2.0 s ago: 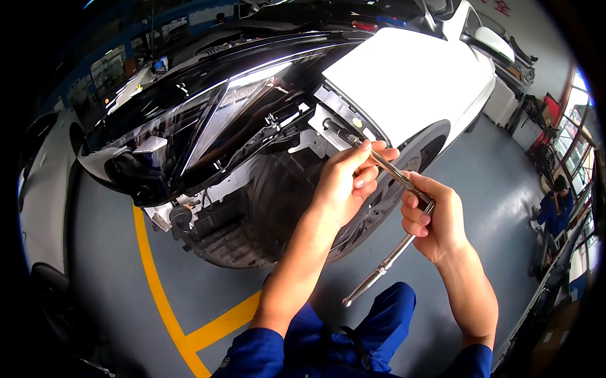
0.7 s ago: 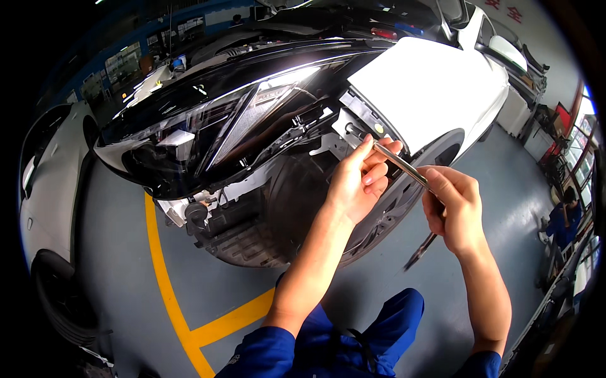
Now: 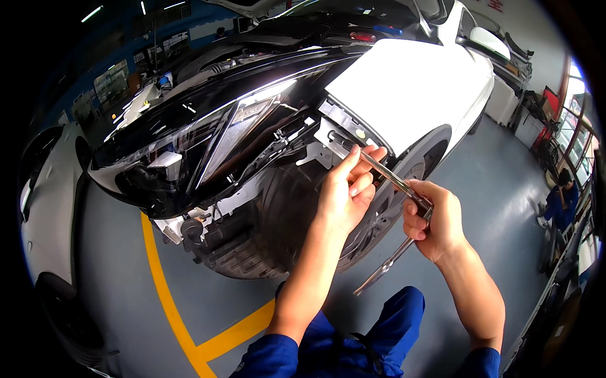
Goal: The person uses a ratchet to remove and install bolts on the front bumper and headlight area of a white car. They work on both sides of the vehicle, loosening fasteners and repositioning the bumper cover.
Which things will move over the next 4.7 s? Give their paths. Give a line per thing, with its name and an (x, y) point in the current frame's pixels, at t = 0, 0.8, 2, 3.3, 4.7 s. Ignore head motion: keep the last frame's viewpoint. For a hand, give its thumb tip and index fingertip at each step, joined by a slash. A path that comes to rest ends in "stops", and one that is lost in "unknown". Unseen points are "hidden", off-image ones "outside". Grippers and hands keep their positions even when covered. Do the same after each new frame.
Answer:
chrome ratchet wrench with extension bar: (417, 198) (417, 202) (397, 186) (408, 193) (412, 181)
left hand: (353, 144)/(373, 151) (357, 147)/(374, 154) (354, 153)/(370, 159) (342, 149)/(333, 155) (352, 148)/(345, 158)
right hand: (409, 186)/(406, 184) (408, 189)/(402, 184) (409, 190)/(402, 181) (411, 199)/(402, 180) (424, 189)/(412, 178)

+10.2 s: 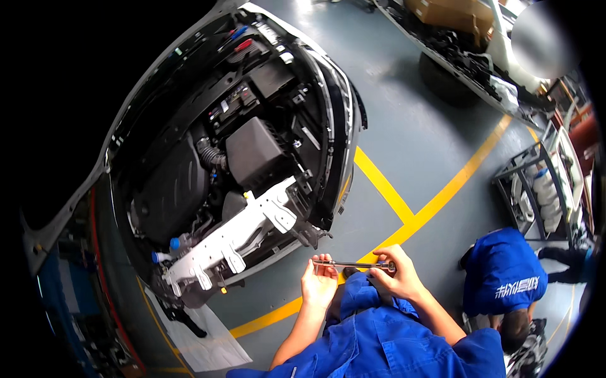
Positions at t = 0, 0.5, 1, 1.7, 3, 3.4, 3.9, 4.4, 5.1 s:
chrome ratchet wrench with extension bar: (375, 266) (392, 255) (351, 226) (340, 211) (339, 211) (338, 211) (350, 211) (345, 212) (345, 205)
left hand: (310, 259)/(315, 257) (352, 219)/(357, 220) (331, 183)/(335, 183) (331, 174)/(331, 168) (330, 174)/(331, 168) (329, 174)/(329, 170) (322, 211)/(331, 206) (295, 244)/(301, 240) (313, 225)/(320, 222)
right hand: (374, 269)/(377, 254) (399, 253)/(402, 253) (355, 225)/(355, 218) (349, 211)/(349, 204) (344, 210)/(344, 205) (338, 210)/(340, 205) (348, 210)/(347, 206) (345, 214)/(344, 213) (338, 203)/(335, 200)

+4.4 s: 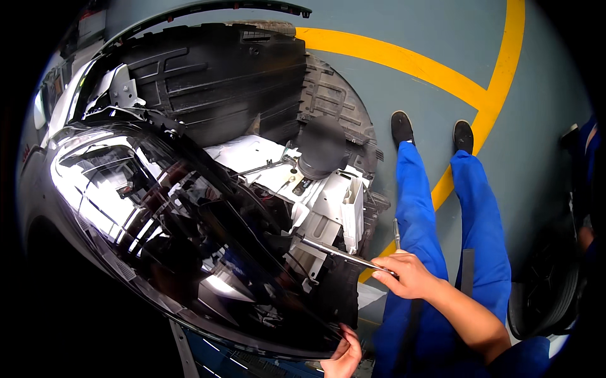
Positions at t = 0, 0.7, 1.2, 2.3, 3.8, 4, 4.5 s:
chrome ratchet wrench with extension bar: (375, 267) (367, 263) (362, 253) (396, 253) outside outside outside
left hand: (326, 341)/(331, 332) (324, 349)/(331, 338) (321, 350)/(328, 340) (353, 342)/(366, 335) (284, 336)/(285, 332) (273, 330)/(270, 326) (269, 328)/(260, 321)
right hand: (375, 278)/(374, 266) (351, 272)/(346, 254) (347, 261)/(335, 241) (371, 260)/(357, 245) outside outside outside

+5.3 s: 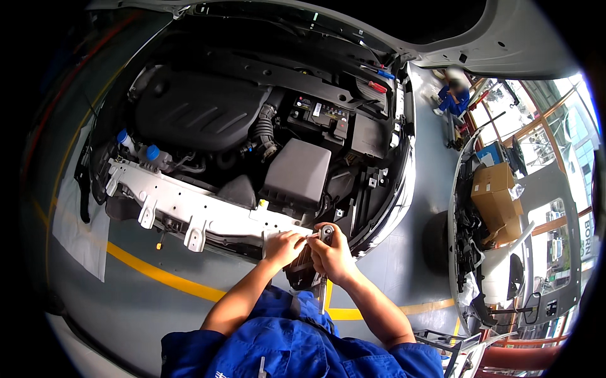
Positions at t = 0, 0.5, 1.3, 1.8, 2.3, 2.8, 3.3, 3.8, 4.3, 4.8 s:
chrome ratchet wrench with extension bar: (326, 233) (306, 190) (337, 197) (419, 103) (413, 94) (400, 93) (414, 95) (406, 90) (407, 93) (451, 160)
left hand: (303, 241)/(302, 237) (302, 239)/(301, 231) (322, 211)/(318, 209) (406, 126)/(402, 122) (404, 112)/(399, 110) (393, 112)/(389, 108) (403, 113)/(398, 112) (404, 112)/(399, 112) (404, 114)/(398, 113) (434, 160)/(435, 154)
right hand: (310, 238)/(314, 229) (322, 229)/(321, 222) (373, 206)/(361, 196) (435, 103)/(428, 107) (427, 94)/(420, 95) (421, 93)/(419, 88) (426, 98)/(423, 96) (421, 92)/(416, 87) (426, 97)/(417, 91) (457, 156)/(453, 158)

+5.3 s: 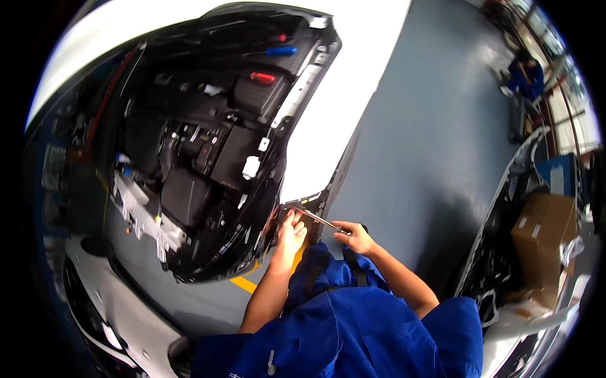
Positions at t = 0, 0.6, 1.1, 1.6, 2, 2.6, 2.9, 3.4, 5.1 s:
chrome ratchet wrench with extension bar: (334, 227) (347, 219) (353, 211) (346, 215) (341, 221) (342, 209) (341, 209) (340, 216) (230, 355)
left hand: (292, 211)/(297, 210) (308, 193)/(305, 195) (308, 190)/(307, 192) (308, 207)/(311, 206) (340, 252)/(338, 250) (352, 238)/(336, 236) (344, 232)/(334, 232) (342, 307)/(345, 308) (261, 356)/(264, 350)
right hand: (337, 235)/(334, 225) (341, 217)/(340, 218) (346, 209)/(344, 210) (340, 207)/(336, 213) (336, 219)/(335, 222) (335, 217)/(340, 220) (339, 216)/(341, 211) (333, 217)/(333, 221) (233, 354)/(227, 355)

